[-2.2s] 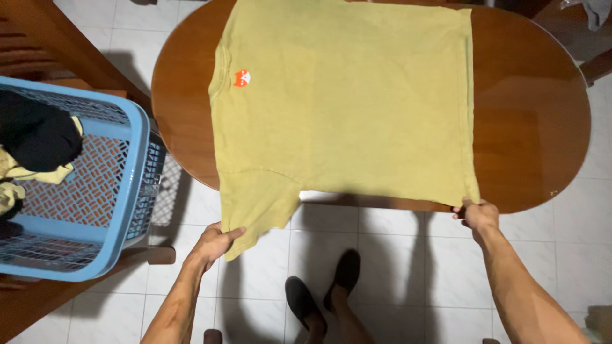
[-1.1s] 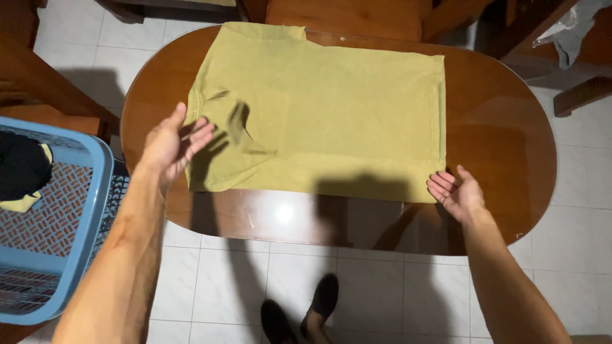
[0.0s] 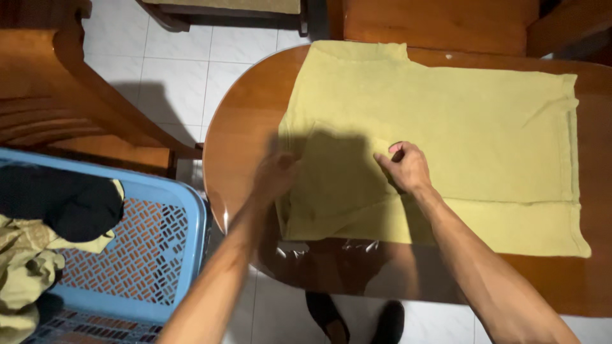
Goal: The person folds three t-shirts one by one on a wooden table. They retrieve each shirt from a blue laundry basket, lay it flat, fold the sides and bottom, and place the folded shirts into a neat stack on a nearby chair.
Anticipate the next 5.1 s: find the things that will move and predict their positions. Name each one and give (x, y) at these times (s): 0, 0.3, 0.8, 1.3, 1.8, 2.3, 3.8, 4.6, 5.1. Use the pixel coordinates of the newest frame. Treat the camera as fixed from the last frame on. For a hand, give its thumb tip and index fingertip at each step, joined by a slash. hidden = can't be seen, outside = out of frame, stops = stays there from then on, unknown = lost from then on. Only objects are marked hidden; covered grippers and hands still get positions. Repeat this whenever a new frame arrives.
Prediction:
yellow t-shirt with orange print: (426, 153) (438, 157) (427, 158) (408, 160) (403, 166) (394, 180) (391, 119) (393, 139) (406, 141)
left hand: (298, 165)/(289, 159) (325, 135)/(319, 129) (318, 141)/(312, 137) (284, 222)/(285, 213) (279, 236)/(284, 221) (272, 259)/(277, 254) (310, 69)/(307, 63) (334, 47)/(330, 41) (344, 40)/(334, 37)
right hand: (380, 155)/(395, 155) (390, 156)/(394, 161) (382, 159)/(386, 159) (356, 223)/(352, 219) (500, 277)/(493, 239) (532, 274)/(521, 264) (367, 39)/(370, 34) (408, 77)/(411, 59) (518, 125)/(527, 107)

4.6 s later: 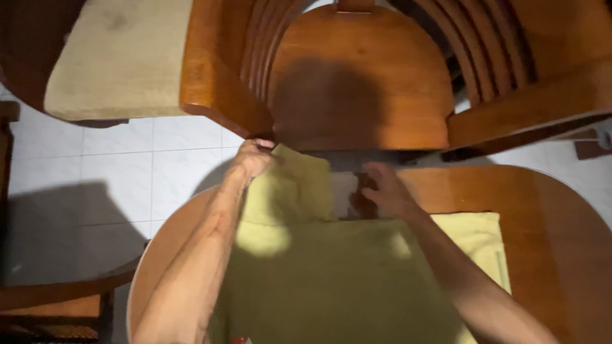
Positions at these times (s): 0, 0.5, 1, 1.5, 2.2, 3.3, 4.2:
yellow t-shirt with orange print: (354, 277) (364, 287) (365, 293) (369, 297) (341, 310) outside outside
left hand: (279, 160)/(274, 150) (286, 164)/(276, 155) (269, 186)/(269, 181) (259, 189)/(259, 180) outside (232, 307)/(208, 298) outside/(288, 328)
right hand: (367, 190)/(368, 168) (490, 240)/(497, 217) (469, 214)/(469, 203) (476, 206)/(477, 196) (465, 292)/(470, 272) (353, 291)/(359, 279) (498, 328)/(505, 326)

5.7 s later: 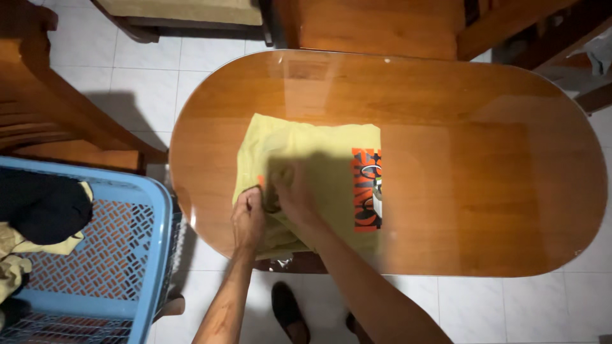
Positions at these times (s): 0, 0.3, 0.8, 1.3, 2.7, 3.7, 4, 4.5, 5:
yellow t-shirt with orange print: (320, 186) (298, 162) (298, 157) (293, 167) (297, 190) (370, 200) (364, 197) (371, 212) (364, 230)
left hand: (260, 192)/(260, 192) (263, 185)/(254, 191) (264, 193)/(249, 186) (251, 195)/(238, 186) (275, 190)/(267, 179) (255, 230)/(261, 239) (304, 239)/(293, 240) (342, 263)/(346, 245) (284, 283)/(287, 266)
right hand: (279, 172)/(292, 161) (307, 188)/(314, 172) (278, 192)/(269, 189) (262, 105)/(264, 101) (342, 180)/(342, 179) (384, 259)/(390, 241) (400, 274)/(395, 259) (345, 256)/(346, 247) (408, 207)/(399, 192)

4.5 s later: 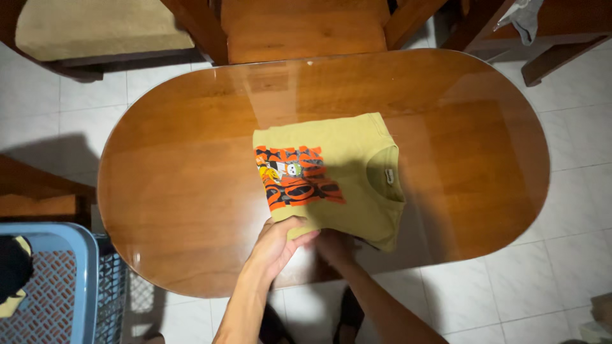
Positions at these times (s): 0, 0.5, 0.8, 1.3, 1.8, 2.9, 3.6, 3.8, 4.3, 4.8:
yellow t-shirt with orange print: (330, 180) (317, 186) (323, 172) (355, 193) (365, 212) outside outside outside outside outside
left hand: (300, 224)/(304, 210) (249, 252)/(252, 238) (249, 255)/(260, 245) (262, 225)/(284, 214) (272, 178)/(312, 177) outside outside outside outside outside
right hand: (314, 228)/(315, 220) (353, 162)/(346, 151) (350, 182)/(339, 169) (428, 204)/(411, 182) (506, 232)/(485, 192) outside outside outside outside outside

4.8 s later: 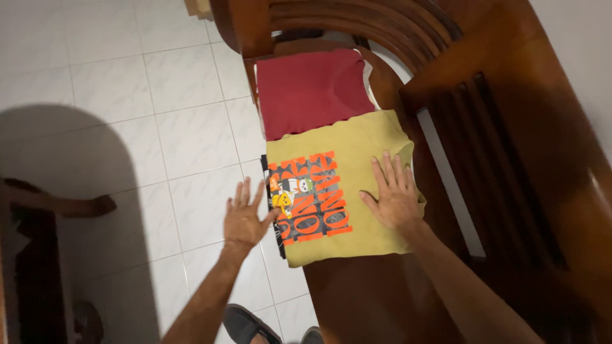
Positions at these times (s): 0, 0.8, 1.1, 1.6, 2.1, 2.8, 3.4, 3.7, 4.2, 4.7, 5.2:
left hand: (278, 211)/(262, 181) outside outside unknown
right hand: (361, 194)/(376, 160) (47, 320)/(13, 252) outside outside outside outside outside outside outside outside outside

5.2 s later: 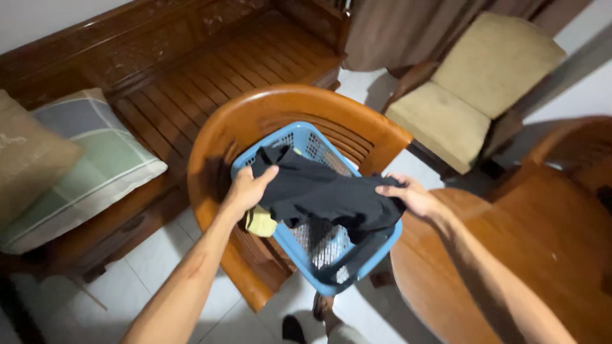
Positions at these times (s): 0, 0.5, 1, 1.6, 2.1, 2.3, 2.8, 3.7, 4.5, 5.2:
black t-shirt: (325, 199) (330, 234) (336, 236) (330, 224) (399, 227) (397, 210) (431, 217) (460, 271) (452, 242) (472, 250)
left hand: (275, 169)/(270, 173) (321, 198)/(329, 180) (280, 191)/(283, 182) (330, 178)/(334, 175) (438, 188)/(444, 188) (402, 141)/(412, 141) (486, 187)/(493, 189) (481, 255)/(463, 243) (454, 207)/(454, 216) (489, 227)/(481, 221)
right hand: (378, 191)/(378, 186) (357, 240)/(362, 201) (404, 265)/(410, 254) (441, 270)/(443, 264) (416, 274)/(421, 270) (440, 300)/(434, 294) (397, 234)/(404, 229) (490, 210)/(483, 207) (471, 246)/(474, 234) (484, 238)/(486, 230)

